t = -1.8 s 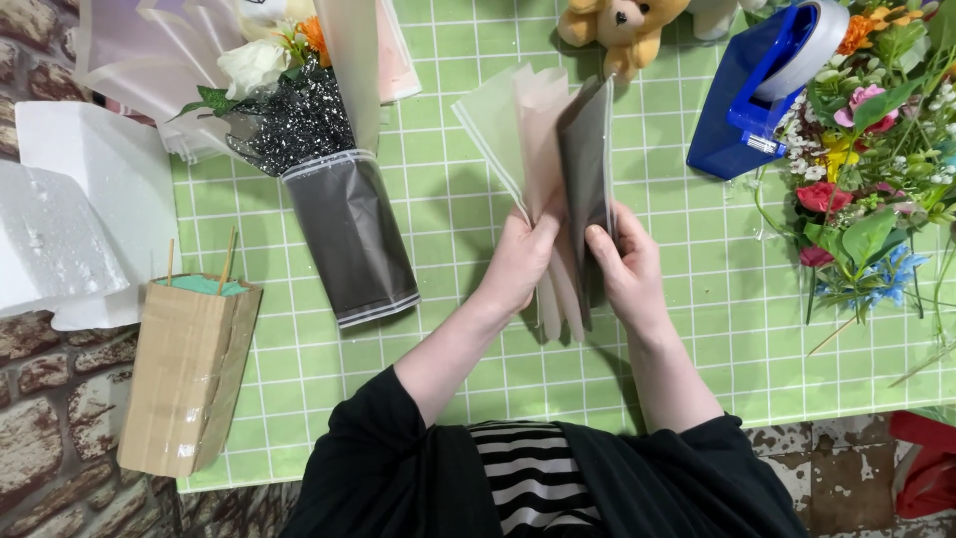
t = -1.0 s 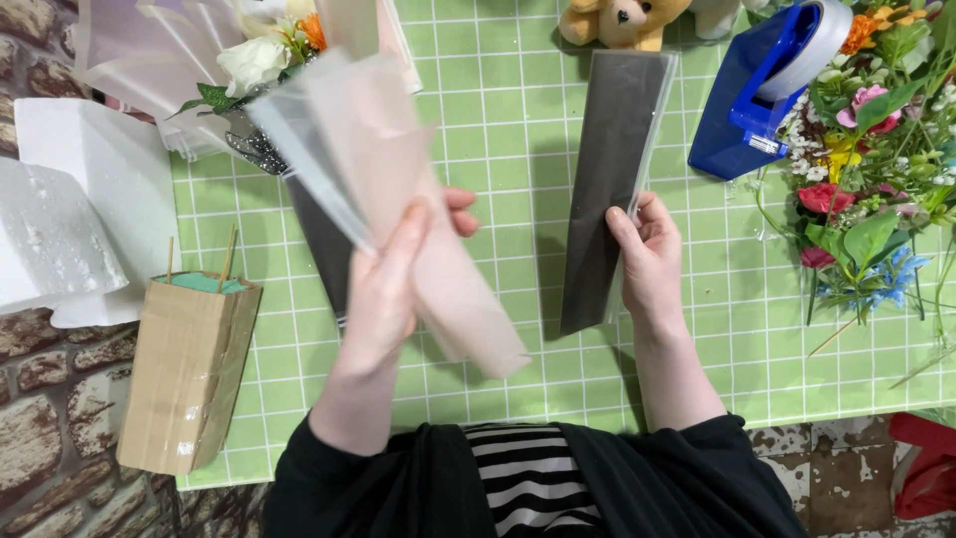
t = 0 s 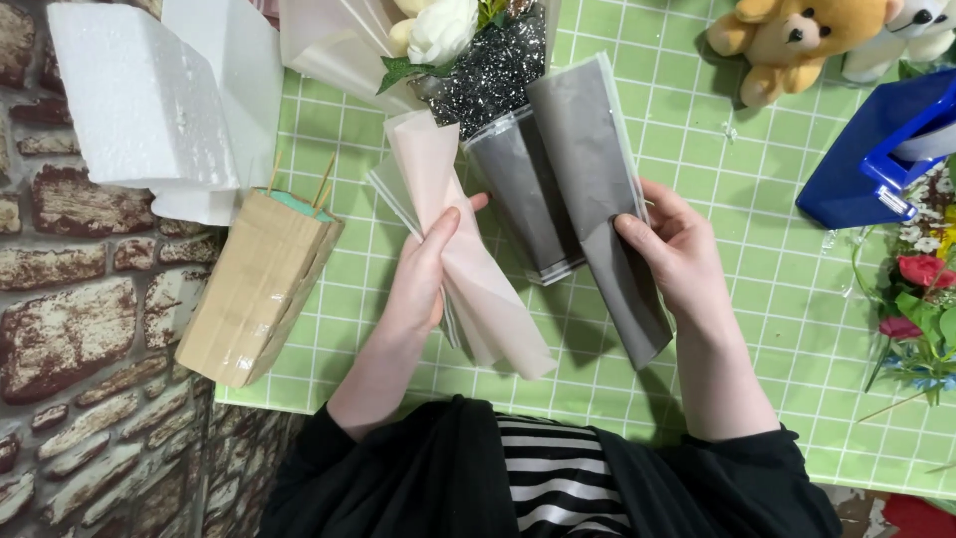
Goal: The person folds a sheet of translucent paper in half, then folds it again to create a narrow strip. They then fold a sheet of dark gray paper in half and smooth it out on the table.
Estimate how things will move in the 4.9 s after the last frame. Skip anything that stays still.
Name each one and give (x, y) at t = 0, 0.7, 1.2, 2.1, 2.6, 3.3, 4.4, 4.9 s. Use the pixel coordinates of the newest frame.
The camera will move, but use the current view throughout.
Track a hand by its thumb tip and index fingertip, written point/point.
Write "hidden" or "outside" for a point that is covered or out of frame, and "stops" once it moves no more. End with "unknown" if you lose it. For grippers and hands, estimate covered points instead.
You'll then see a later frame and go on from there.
dark gray wrapping paper sheet: (603, 209) (679, 173) (616, 199) (704, 182) (756, 181) (667, 216) stops
translucent pale pink and white paper sheets: (460, 251) (467, 235) (462, 228) (478, 243) (476, 225) stops
wrapped flower and teddy bouquet: (485, 90) (485, 90) (485, 90) (559, 70) (593, 59) (559, 79) stops
left hand: (458, 214)/(475, 196) (409, 216)/(441, 190) (404, 220)/(434, 180) (559, 247)/(545, 204) (577, 193)/(569, 167) (615, 193)/(603, 154) (644, 191)/(614, 130) (644, 193)/(611, 128)
right hand: (622, 219)/(626, 181) (668, 204)/(681, 165) (598, 240)/(599, 210) (699, 227)/(684, 192) (754, 223)/(740, 193) (695, 226)/(694, 156) (684, 232)/(671, 163) (711, 246)/(702, 197)

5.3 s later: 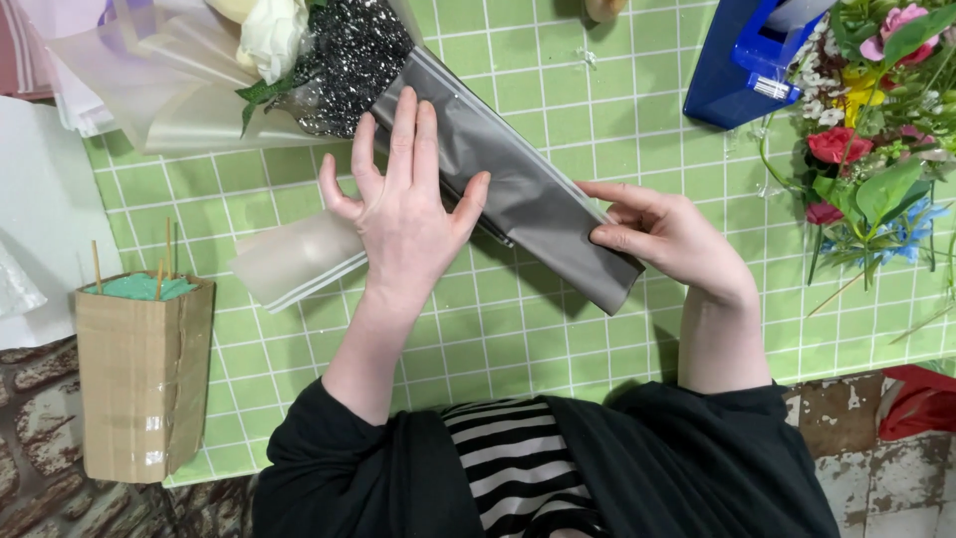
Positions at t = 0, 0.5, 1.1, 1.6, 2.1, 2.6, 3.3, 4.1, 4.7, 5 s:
dark gray wrapping paper sheet: (508, 187) (509, 190) (514, 192) (508, 200) stops
left hand: (482, 163)/(422, 108) (482, 165)/(421, 107) (484, 171)/(417, 108) (484, 170)/(426, 108) (491, 174)/(440, 105) (501, 183)/(445, 105) stops
right hand: (596, 236)/(574, 185) (607, 255)/(582, 190) (559, 188)/(534, 151) (553, 193)/(528, 156) (549, 194)/(524, 151) (556, 193)/(527, 158) (807, 69)/(787, 72) (730, 80)/(801, 61) (813, 51)/(819, 92) (777, 112)/(785, 144)

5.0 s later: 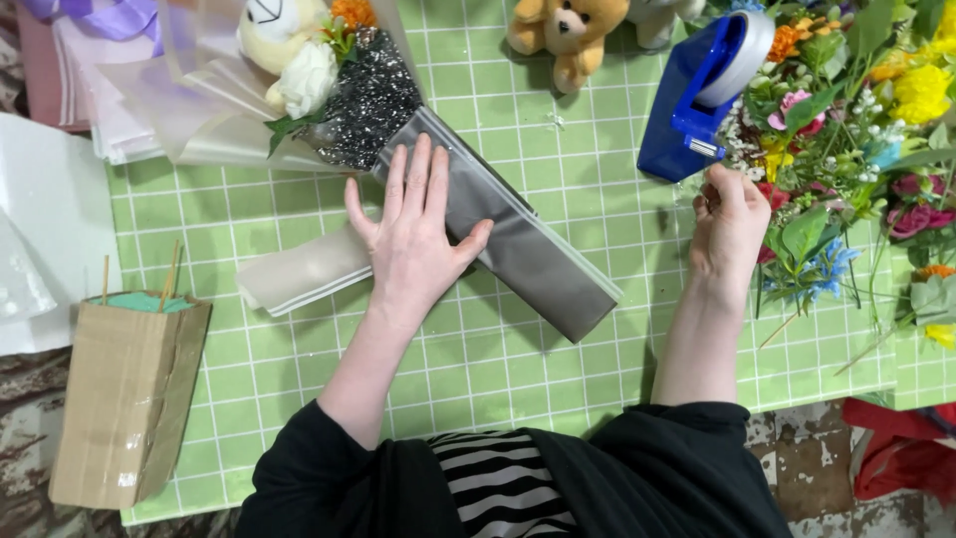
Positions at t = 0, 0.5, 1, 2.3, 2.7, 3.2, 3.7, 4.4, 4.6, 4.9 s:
dark gray wrapping paper sheet: (497, 232) (494, 235) (495, 233) (493, 233) (494, 233) (494, 234) (497, 234) (485, 222) (469, 198) (476, 205)
left hand: (490, 218)/(439, 149) (482, 223)/(438, 155) (482, 223)/(438, 154) (488, 224)/(439, 153) (487, 224)/(439, 153) (485, 225)/(437, 155) (484, 223)/(436, 154) (490, 222)/(432, 148) (479, 202)/(422, 131) (475, 197)/(425, 134)
right hand: (710, 167)/(718, 192) (690, 176)/(693, 184) (692, 176)/(692, 182) (692, 176)/(692, 181) (692, 176)/(692, 181) (674, 195)/(687, 179) (628, 221)/(588, 219) (549, 258)/(551, 217) (536, 238)/(538, 189) (532, 239)/(534, 195)

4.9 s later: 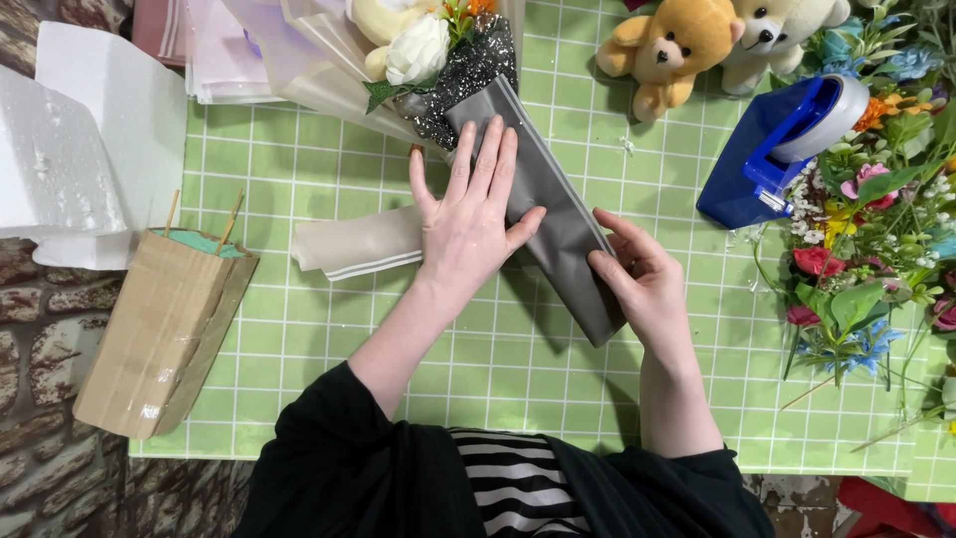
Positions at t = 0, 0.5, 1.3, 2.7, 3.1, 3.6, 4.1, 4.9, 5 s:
dark gray wrapping paper sheet: (544, 211) (543, 210) (725, 198) (629, 169) (635, 210) (611, 201) (572, 164) (578, 179) (578, 179)
left hand: (544, 204)/(513, 133) (544, 203)/(511, 133) (587, 215)/(582, 210) (538, 188)/(540, 208) (546, 197)/(553, 210) (528, 195)/(514, 197) (438, 157)/(424, 158) (451, 194)/(448, 164) (447, 188)/(447, 155)
right hand: (590, 255)/(602, 213) (593, 258)/(601, 221) (877, 205)/(808, 136) (653, 221)/(664, 192) (762, 183)/(689, 149) (690, 199)/(689, 189) (703, 175)/(710, 175) (738, 206)/(756, 167) (733, 210)/(764, 167)

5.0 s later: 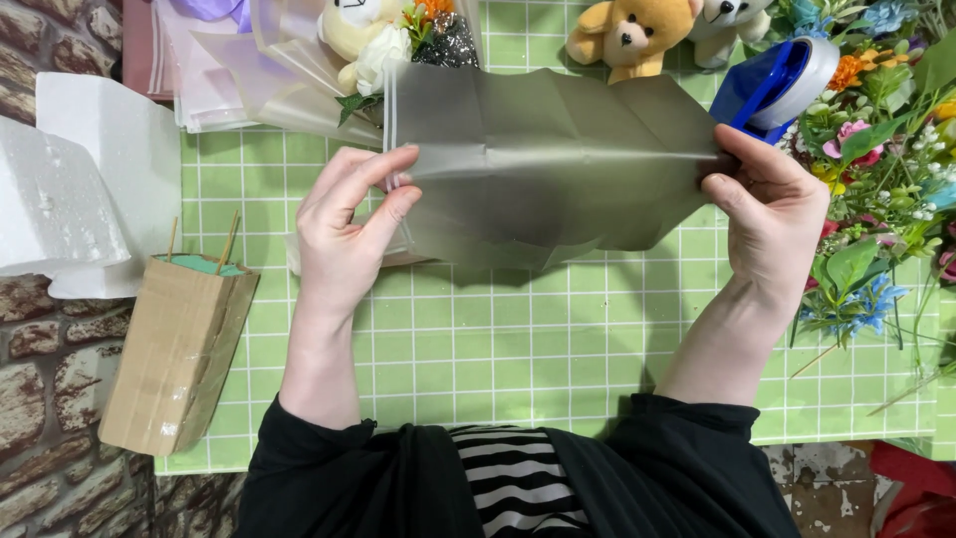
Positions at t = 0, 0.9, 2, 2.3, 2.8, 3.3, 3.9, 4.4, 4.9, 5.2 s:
dark gray wrapping paper sheet: (545, 164) (567, 217) (500, 289) (476, 367) (528, 258) (597, 183) (580, 211) (582, 216) stops
translucent pale pink and white paper sheets: (391, 251) (391, 251) (391, 251) (391, 251) (391, 251) (391, 251) (391, 251) (391, 251) (339, 245) (335, 229)
wrapped flower and teddy bouquet: (424, 90) (424, 90) (424, 90) (402, 73) (402, 46) (402, 46) (402, 46) (402, 46) (402, 46) (378, 52)
left hand: (417, 185)/(412, 153) (405, 159)/(396, 167) (386, 193)/(387, 199) (356, 262)/(358, 262) (424, 189)/(422, 198) (526, 256)/(528, 252) (475, 232)/(487, 215) (553, 278)/(553, 229) (492, 229)/(493, 185) (408, 174)/(421, 132)
right hand: (706, 179)/(732, 134) (754, 163)/(730, 164) (666, 175)/(627, 178) (521, 222)/(509, 200) (689, 288)/(584, 212) (673, 203)/(635, 193) (588, 245)/(604, 225) (618, 230)/(631, 210) (553, 282)/(560, 214) (557, 282)/(557, 222)

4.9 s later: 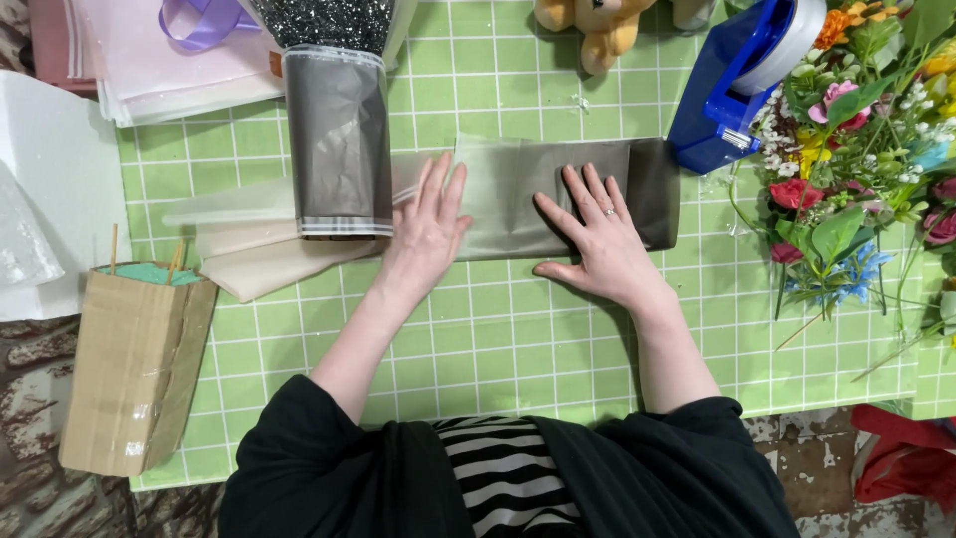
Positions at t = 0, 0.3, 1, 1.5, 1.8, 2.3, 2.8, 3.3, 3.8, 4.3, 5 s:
dark gray wrapping paper sheet: (563, 197) (560, 200) (551, 200) (553, 198) (551, 198) (550, 199) (550, 201) (548, 195) (548, 186) stops
translucent pale pink and white paper sheets: (291, 247) (290, 228) (311, 216) stops
wrapped flower and teddy bouquet: (329, 27) (302, 28) (316, 27) stops
left hand: (465, 215)/(462, 168) (370, 160)/(380, 113) (536, 226)/(537, 174) (549, 241)/(545, 176) (554, 245)/(543, 175) (520, 236)/(507, 173) (525, 275)/(506, 204) (488, 248)/(499, 207) (473, 220)/(477, 209) (477, 205)/(462, 199) (490, 185)/(487, 168)
right hand: (531, 268)/(534, 196) (535, 268)/(532, 204) (535, 254)/(525, 203) (539, 239)/(546, 180) (556, 219)/(576, 159) (581, 202)/(604, 146) (576, 272)/(584, 218) (577, 259)/(584, 212) (618, 209)/(623, 202) (609, 188)/(629, 187) (570, 206)/(561, 196)

